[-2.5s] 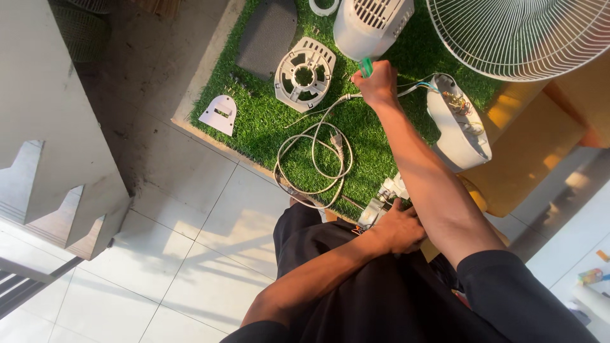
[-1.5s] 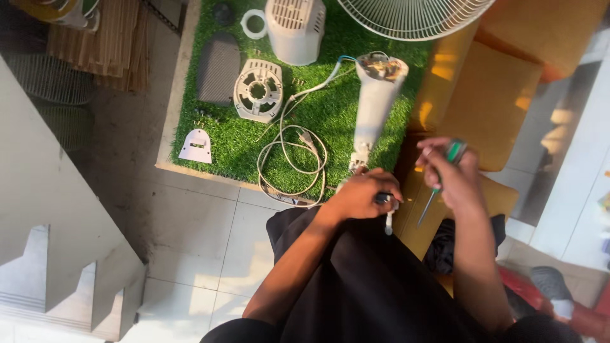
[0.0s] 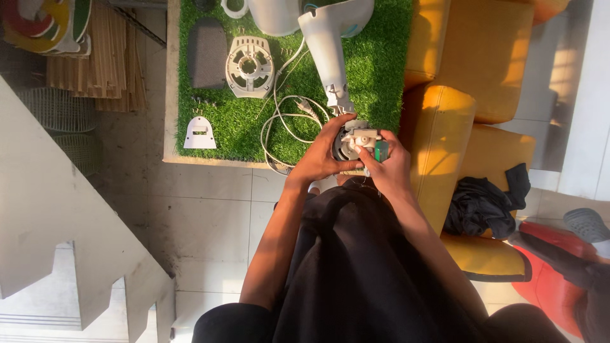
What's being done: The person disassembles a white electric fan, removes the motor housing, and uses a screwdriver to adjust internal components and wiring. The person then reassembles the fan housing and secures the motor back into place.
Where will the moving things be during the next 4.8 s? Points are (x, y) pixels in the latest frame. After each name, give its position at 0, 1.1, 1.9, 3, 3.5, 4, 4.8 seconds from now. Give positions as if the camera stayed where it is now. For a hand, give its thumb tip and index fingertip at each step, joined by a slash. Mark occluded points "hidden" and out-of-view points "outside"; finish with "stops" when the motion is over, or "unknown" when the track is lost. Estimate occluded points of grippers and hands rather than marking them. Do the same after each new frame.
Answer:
green-handled screwdriver: (380, 152) (379, 159) (370, 171) (401, 83) hidden hidden (445, 124)
white fan stand with motor and wiring: (331, 69) (335, 64) (339, 62) (385, 63) (401, 55) (393, 71) (380, 85)
left hand: (363, 169)/(355, 114) (359, 166)/(356, 117) (353, 168)/(346, 118) (362, 185)/(357, 142) (356, 140)/(343, 94) (358, 138)/(339, 90) (360, 136)/(354, 94)
right hand: (358, 148)/(371, 134) (357, 151)/(371, 136) (347, 166)/(365, 146) (376, 98)/(368, 80) (374, 106)/(370, 77) (371, 118)/(367, 101) (425, 117)/(422, 121)

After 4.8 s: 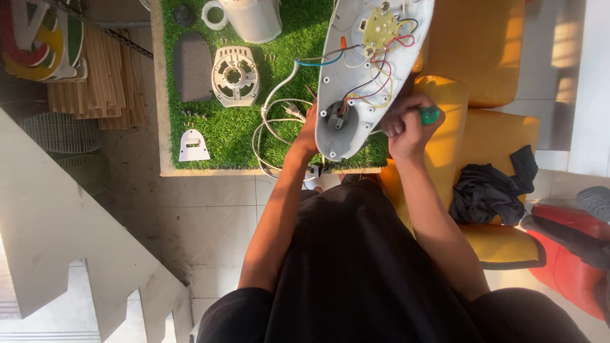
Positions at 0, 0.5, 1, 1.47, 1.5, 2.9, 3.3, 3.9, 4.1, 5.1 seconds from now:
green-handled screwdriver: (425, 116) (405, 105) hidden hidden hidden hidden hidden hidden hidden hidden
white fan stand with motor and wiring: (364, 84) (371, 84) (376, 78) (383, 76) (384, 75) (378, 76) (371, 82) (379, 80) stops
left hand: (350, 135)/(341, 95) (349, 133)/(336, 89) (349, 133)/(337, 89) (347, 131)/(339, 87) (348, 131)/(339, 87) (347, 123)/(335, 83) (343, 143)/(335, 122) (347, 151)/(350, 130) (347, 152)/(350, 127) (350, 147)/(353, 125)
right hand: (404, 111)/(402, 116) (380, 95)/(377, 88) (368, 116)/(376, 94) (378, 109)/(383, 114) (378, 109)/(382, 113) (368, 97)/(373, 72) (378, 103)/(381, 67) (381, 117)/(381, 102) (380, 120)/(370, 95) (382, 118)/(384, 84)

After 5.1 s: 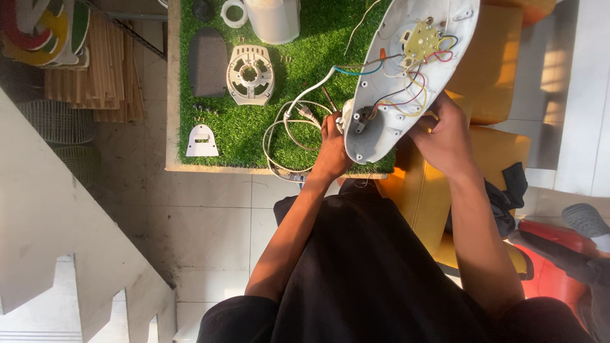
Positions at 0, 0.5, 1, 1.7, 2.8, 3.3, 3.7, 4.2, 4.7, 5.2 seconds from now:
right hand: (403, 121)/(407, 88) (395, 125)/(404, 88) (396, 122)/(414, 90) (404, 117)/(421, 91) (405, 118)/(422, 92) (410, 118)/(423, 91) (406, 121)/(423, 96) (407, 123)/(422, 97) (407, 119)/(422, 92) (425, 110)/(441, 81)

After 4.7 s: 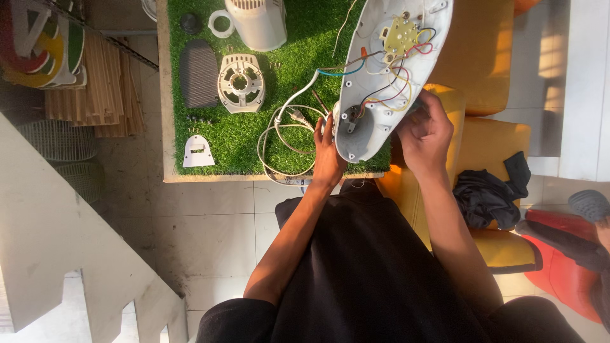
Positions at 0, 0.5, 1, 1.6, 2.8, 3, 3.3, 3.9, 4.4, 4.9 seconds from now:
green-handled screwdriver: hidden (425, 97) hidden hidden hidden hidden hidden (398, 190) (404, 177) (385, 168)
white fan stand with motor and wiring: (384, 84) (389, 81) (397, 75) (405, 81) (405, 99) (404, 99) (403, 100) (406, 95) (395, 88) (378, 86)
left hand: (351, 149)/(352, 126) (353, 158)/(352, 132) (342, 150)/(337, 149) (259, 110)/(254, 99) (289, 76)/(289, 66) (287, 75)/(288, 66) (288, 69)/(283, 55) (275, 146)/(275, 133) (304, 165)/(302, 158) (348, 160)/(347, 153)
right hand: (396, 118)/(409, 90) (414, 108)/(428, 78) (419, 78)/(429, 57) (386, 100)/(389, 71) (386, 95)/(390, 80) (386, 96)/(390, 83) (385, 99)/(388, 89) (387, 123)/(389, 121) (397, 152)/(396, 155) (369, 164)/(373, 145)

